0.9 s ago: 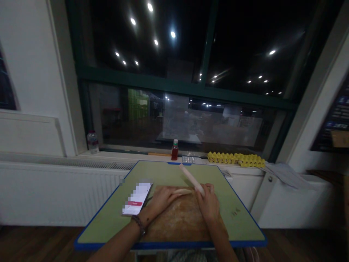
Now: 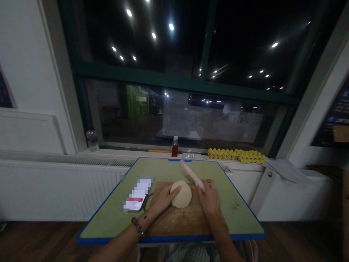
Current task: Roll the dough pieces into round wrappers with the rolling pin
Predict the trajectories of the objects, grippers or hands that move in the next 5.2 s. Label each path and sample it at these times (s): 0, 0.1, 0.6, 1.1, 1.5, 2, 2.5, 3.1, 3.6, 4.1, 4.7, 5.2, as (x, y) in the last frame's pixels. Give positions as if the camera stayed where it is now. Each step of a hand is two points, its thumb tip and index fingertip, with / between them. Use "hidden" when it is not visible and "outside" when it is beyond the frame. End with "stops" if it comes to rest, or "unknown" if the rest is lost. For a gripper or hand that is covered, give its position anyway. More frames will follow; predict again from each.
pale wooden rolling pin: (197, 182) (197, 182) (195, 182) (186, 190) (186, 198) (184, 199) (184, 205) (183, 205) (184, 195) (184, 201) (183, 192) (185, 200)
round dough wrapper: (181, 194) (180, 194) (181, 199) (180, 202) stops
left hand: (180, 186)/(180, 194) (181, 187)/(180, 194) (180, 203)/(178, 196) (174, 197)/(168, 202) (175, 189)/(175, 186) (174, 184)/(173, 182) (176, 195)/(176, 186) (178, 195)/(178, 187) (175, 183)/(174, 172) (179, 191)/(178, 181) (175, 180)/(172, 173) (181, 192)/(179, 184)
right hand: (199, 186)/(199, 183) (199, 186)/(199, 183) (197, 187)/(197, 184) (190, 194)/(190, 189) (186, 201)/(185, 194) (189, 193)/(187, 189) (192, 201)/(189, 191) (191, 201)/(188, 192) (189, 189)/(186, 182) (189, 196)/(186, 189) unknown

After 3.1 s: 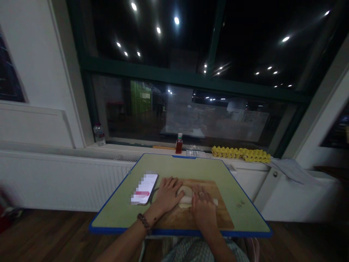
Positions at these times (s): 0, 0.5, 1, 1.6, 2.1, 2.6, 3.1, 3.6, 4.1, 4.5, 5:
pale wooden rolling pin: (189, 200) (188, 191) (189, 196) (188, 187) (190, 196) (190, 190) (189, 200) stops
left hand: (183, 191)/(183, 183) (180, 179)/(179, 168) (184, 186)/(183, 177) (180, 175)/(177, 169) (186, 187)/(184, 180) (183, 178)/(177, 169) (186, 191)/(184, 179) (183, 197)/(187, 184) (184, 193)/(185, 182) stops
right hand: (196, 197)/(193, 188) (194, 185)/(191, 178) (194, 192)/(191, 185) unknown

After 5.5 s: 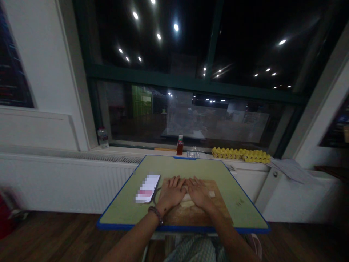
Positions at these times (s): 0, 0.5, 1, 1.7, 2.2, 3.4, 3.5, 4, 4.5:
pale wooden rolling pin: (189, 197) (190, 203) (189, 201) (189, 196) (187, 191) (189, 193) (190, 191) (200, 179) (199, 179)
left hand: (184, 187)/(184, 179) (188, 198)/(191, 187) (187, 193)/(188, 183) (184, 185)/(184, 178) (181, 177)/(181, 173) (179, 174)/(181, 175) (178, 172)/(182, 170) (184, 219)/(193, 189) (194, 199)/(192, 186)
right hand: (189, 187)/(185, 182) (193, 199)/(188, 191) (191, 192)/(187, 186) (188, 186)/(184, 182) (184, 176)/(184, 173) (188, 199)/(188, 191) (190, 195)/(191, 189) (199, 181)/(201, 178) (199, 181)/(200, 178)

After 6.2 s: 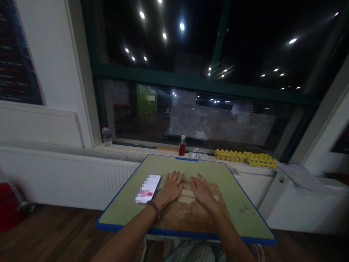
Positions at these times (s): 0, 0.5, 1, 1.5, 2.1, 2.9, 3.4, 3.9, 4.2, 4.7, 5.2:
pale wooden rolling pin: (192, 194) (192, 195) (192, 198) (192, 192) (191, 198) (191, 198) (191, 199) (190, 201) (190, 196) (190, 201) (190, 191)
left hand: (180, 184)/(183, 176) (181, 181)/(179, 172) (183, 184)/(183, 176) (181, 179)/(180, 171) (184, 183)/(183, 176) (183, 185)/(185, 177) (183, 186)/(185, 178) (184, 189)/(186, 180) (183, 182)/(184, 174) (183, 192)/(187, 182) (179, 176)/(179, 170)
right hand: (191, 183)/(190, 181) (188, 182)/(188, 178) (187, 187)/(186, 182) (187, 183)/(185, 177) (187, 187)/(185, 183) (187, 189)/(184, 184) (186, 190)/(184, 184) (187, 192)/(184, 185) (187, 186)/(184, 181) (187, 194)/(183, 186) (184, 178)/(186, 173)

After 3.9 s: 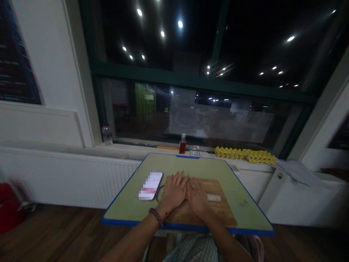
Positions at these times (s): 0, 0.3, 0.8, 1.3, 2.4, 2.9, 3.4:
pale wooden rolling pin: (192, 196) (192, 192) (192, 196) (191, 187) (192, 185) (203, 171) (203, 173)
left hand: (185, 185)/(188, 176) (184, 179)/(185, 171) (185, 188)/(188, 178) (181, 172)/(180, 167) (184, 169)/(186, 168) (181, 179)/(182, 175) (188, 191)/(185, 181)
right hand: (189, 187)/(185, 181) (188, 182)/(185, 178) (188, 190)/(185, 182) (185, 174)/(187, 170) (190, 187)/(188, 181) (202, 173)/(202, 169) (201, 175)/(201, 170)

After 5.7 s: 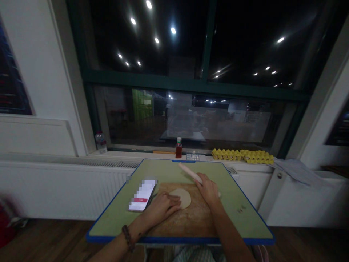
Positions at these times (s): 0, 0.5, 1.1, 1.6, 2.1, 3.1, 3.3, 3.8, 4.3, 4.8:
pale wooden rolling pin: (198, 179) (199, 180) (199, 179) (198, 180) (195, 182) (186, 195) (187, 195) (187, 196) (185, 193) (186, 197)
left hand: (181, 207)/(183, 208) (173, 209)/(178, 205) (165, 210)/(177, 205) (164, 206)/(175, 204) (161, 214)/(173, 207) (168, 194)/(174, 188) (176, 186)/(177, 180) (175, 190)/(176, 186) (175, 187)/(175, 181) (175, 194)/(177, 187)
right hand: (197, 181)/(196, 176) (197, 180)/(196, 176) (197, 181)/(196, 176) (196, 181)/(196, 177) (193, 183)/(193, 179) (186, 195)/(181, 190) (187, 193)/(183, 186) (191, 192)/(187, 185) (189, 187)/(186, 181) (190, 191)/(186, 184)

